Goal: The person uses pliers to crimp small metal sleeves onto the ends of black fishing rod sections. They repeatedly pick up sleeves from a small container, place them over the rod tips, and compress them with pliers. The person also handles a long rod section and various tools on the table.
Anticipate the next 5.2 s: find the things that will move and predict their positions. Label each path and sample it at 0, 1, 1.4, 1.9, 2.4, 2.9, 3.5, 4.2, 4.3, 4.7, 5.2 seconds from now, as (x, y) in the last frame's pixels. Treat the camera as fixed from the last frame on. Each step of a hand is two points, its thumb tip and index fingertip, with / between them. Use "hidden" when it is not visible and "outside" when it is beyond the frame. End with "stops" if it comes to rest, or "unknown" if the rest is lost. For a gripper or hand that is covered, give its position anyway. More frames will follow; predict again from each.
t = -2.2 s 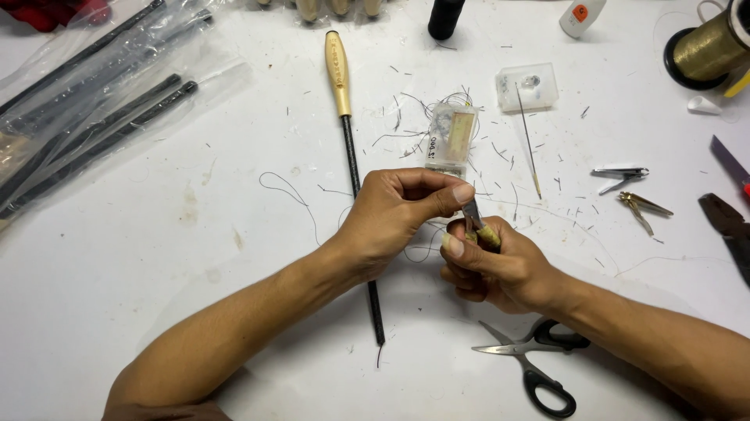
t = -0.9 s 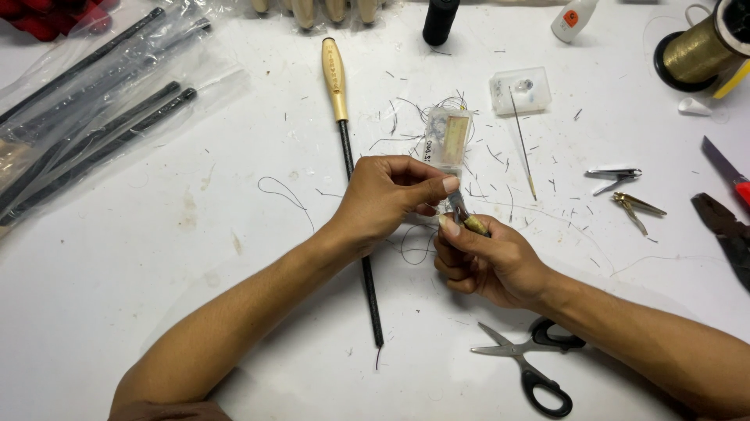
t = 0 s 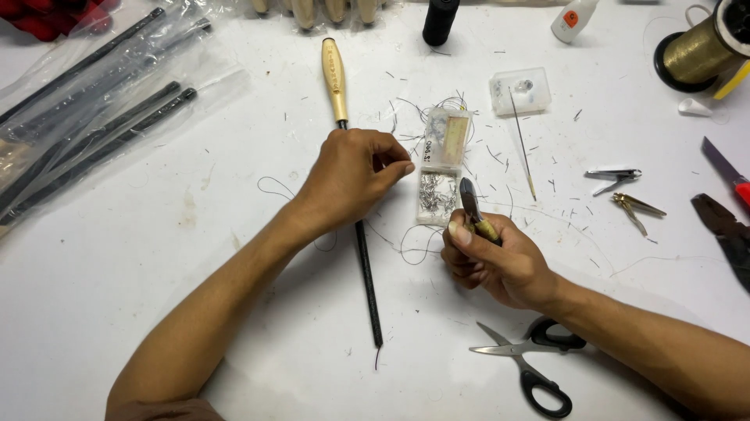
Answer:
small cutting pliers with yellow-black handles: (475, 215) (474, 220) (475, 221) (523, 218) (509, 247) (504, 247) (501, 246) (530, 207) (532, 201) (528, 190) (532, 185)
left hand: (405, 162)/(409, 159) (377, 169)/(389, 166) (381, 172)/(393, 167) (416, 185)/(440, 155) (438, 195)/(464, 168) (440, 194)/(469, 177) (431, 197)/(446, 185) (454, 183)/(458, 153) (458, 185)/(461, 154) (468, 192)/(473, 158) (467, 177)/(473, 151)
right hand: (454, 229)/(459, 248) (451, 234)/(453, 253) (453, 236)/(453, 254) (492, 215)/(489, 241) (490, 247)/(471, 270) (486, 246)/(470, 271) (485, 248)/(470, 270) (509, 206)/(481, 220) (494, 201)/(478, 208) (473, 206)/(475, 189) (472, 202)/(482, 183)

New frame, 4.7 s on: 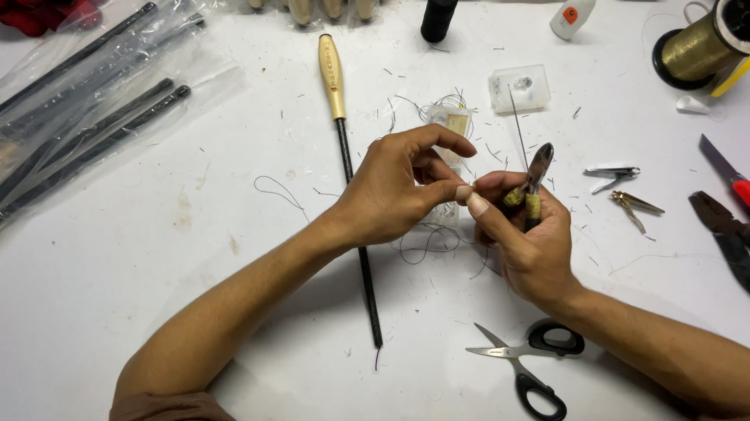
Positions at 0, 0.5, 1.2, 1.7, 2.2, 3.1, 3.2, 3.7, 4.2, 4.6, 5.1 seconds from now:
small cutting pliers with yellow-black handles: (530, 188) (533, 183) (545, 178) (542, 179) (538, 182) (521, 239) (522, 244) (519, 262) (531, 279) (531, 334) (518, 362)
left hand: (469, 190)/(475, 156) (469, 175)/(474, 149) (468, 183)/(477, 154) (471, 195)/(485, 151) (475, 198)/(494, 163) (460, 262)/(474, 233) (461, 269)/(472, 238) (467, 284)/(487, 271) (450, 290)/(447, 248) (450, 295)/(442, 258) (448, 297)/(441, 261)
right hand: (474, 204)/(476, 187) (474, 200)/(483, 180) (482, 191)/(496, 175) (481, 192)/(492, 178) (480, 198)/(482, 180) (478, 256)/(473, 241) (479, 255)/(470, 240) (482, 274)/(468, 262) (478, 291)/(471, 270) (469, 309)/(474, 297) (471, 306)/(464, 307)

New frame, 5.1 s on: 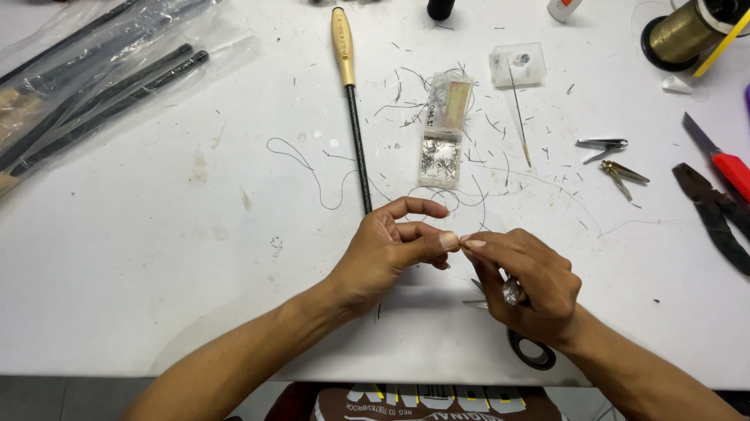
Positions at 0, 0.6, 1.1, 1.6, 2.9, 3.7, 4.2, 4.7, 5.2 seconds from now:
small cutting pliers with yellow-black handles: (514, 292) (522, 220) (523, 221) (487, 276) (484, 281) (483, 283) (483, 283) (488, 284) (490, 285)
left hand: (451, 240)/(444, 215) (464, 255)/(466, 214) (461, 254)/(466, 222) (460, 259)/(443, 240) (463, 264)/(446, 244) (462, 266)/(442, 239) (464, 267)/(441, 237) (465, 267)/(442, 237) (470, 271)/(442, 239)
right hand: (472, 248)/(466, 244) (480, 252)/(487, 218) (480, 252)/(480, 231) (464, 274)/(440, 280) (462, 279)/(451, 291) (459, 281)/(446, 285) (462, 278)/(441, 282) (462, 275)/(459, 292) (461, 276)/(462, 291)

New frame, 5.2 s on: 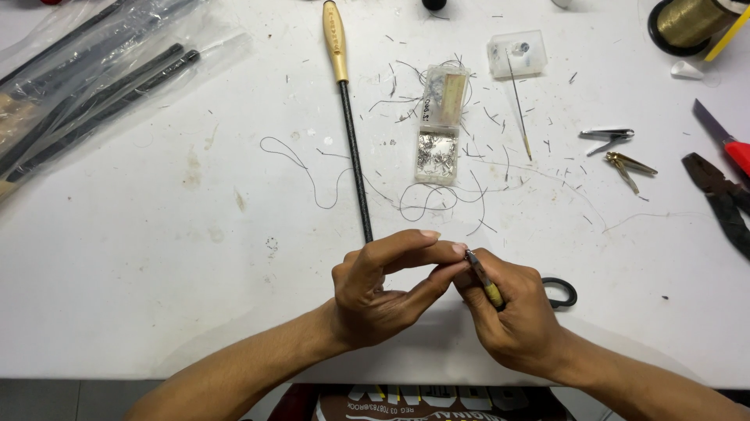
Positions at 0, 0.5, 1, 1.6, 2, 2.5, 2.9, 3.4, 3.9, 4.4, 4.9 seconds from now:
small cutting pliers with yellow-black handles: (487, 283) (487, 280) (474, 273) (472, 273) (476, 277) (468, 192) (460, 163) (464, 168) (468, 173) (526, 199) (539, 203)
left hand: (464, 270)/(431, 238) (464, 268)/(445, 224) (454, 242)/(459, 245) (451, 242)/(456, 241) (454, 248)/(459, 246) (459, 160)/(455, 156) (449, 135)/(444, 138) (448, 139)/(440, 141) (450, 136)/(453, 136) (379, 134)/(386, 131) (380, 136)/(383, 136)
right hand: (457, 274)/(459, 290) (444, 285)/(458, 307) (443, 292)/(465, 306) (436, 295)/(475, 302) (433, 307)/(484, 299) (436, 213)/(468, 227) (428, 179)/(449, 192) (430, 184)/(451, 197) (438, 189)/(455, 205) (492, 226)/(507, 241) (507, 224)/(516, 239)

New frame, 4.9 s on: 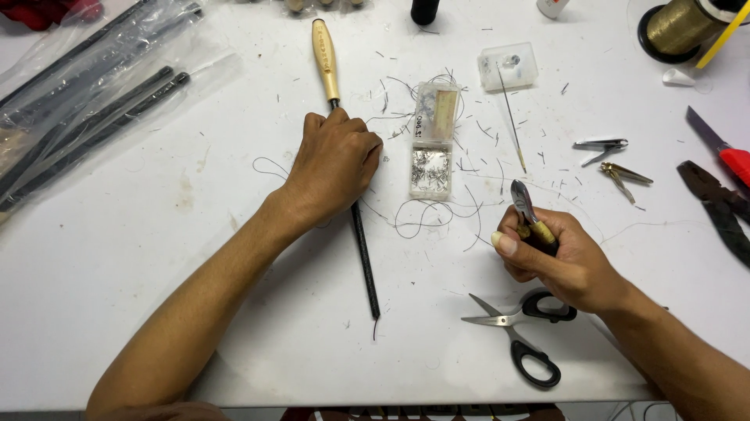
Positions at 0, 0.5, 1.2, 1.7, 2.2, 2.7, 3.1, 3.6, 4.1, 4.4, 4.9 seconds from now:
small cutting pliers with yellow-black handles: (531, 223) (533, 223) (588, 173) (648, 94) (625, 75) (620, 82) stops
small clear hinged box of metal parts with yellow label: (432, 145) (432, 145) (432, 145) (432, 145) (432, 145) (432, 145) (432, 145) (432, 145) (426, 160) (425, 170) (426, 172)
left hand: (371, 152)/(375, 152) (368, 158)/(375, 157) (321, 150)/(320, 155) (244, 176)/(246, 184) (249, 177)/(250, 187) (249, 179)/(251, 187) (249, 179)/(252, 189) (250, 180)/(254, 180) (251, 182)/(254, 184) stops
right hand: (501, 240)/(511, 255) (501, 238)/(510, 255) (579, 182)/(549, 174) (627, 103)/(645, 83) (609, 78)/(627, 69) (624, 102)/(611, 54) (595, 100)/(588, 66) (469, 109)/(481, 84) (440, 145)/(429, 116) (424, 230)/(418, 180) (418, 214)/(416, 159)

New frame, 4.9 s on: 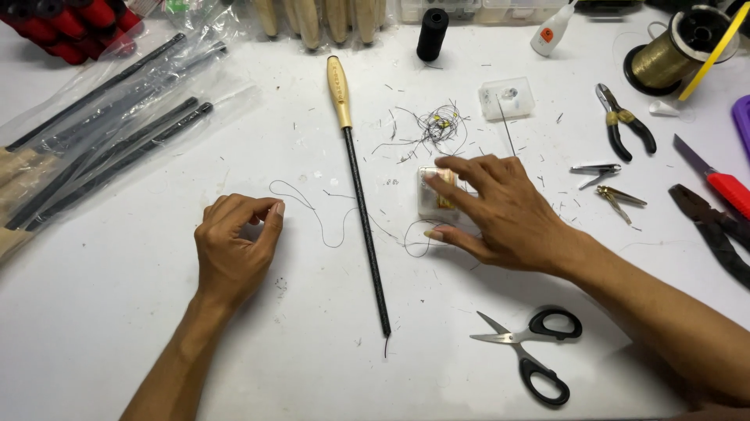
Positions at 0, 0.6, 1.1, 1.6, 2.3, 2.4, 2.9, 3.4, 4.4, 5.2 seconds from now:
small clear hinged box of metal parts with yellow label: (437, 193) (531, 114) (585, 58) stops
gold nail clipper: (616, 199) (616, 199) (616, 199) (616, 199) (610, 184) (609, 191) (610, 206) stops
silver nail clipper: (595, 171) (595, 171) (595, 171) (595, 171) (595, 171) (595, 171) (595, 171) (595, 171) (604, 173) (625, 165)
left hand: (276, 204)/(279, 204) (278, 207)/(280, 215) (277, 209)/(280, 215) (281, 211)/(282, 214) (359, 233)/(390, 232) (367, 236)/(391, 235) (370, 234)/(384, 233) (364, 231)/(375, 230) (369, 237)/(379, 233) (366, 246)/(380, 234)
right hand: (430, 233)/(428, 181) (533, 146)/(526, 84) (596, 74)/(582, 33) (558, 148)/(559, 112) (619, 180)/(624, 175) (625, 182)/(625, 179) (625, 177)/(627, 160) (595, 185)/(601, 151) (601, 192)/(599, 180) (617, 175)/(623, 177)

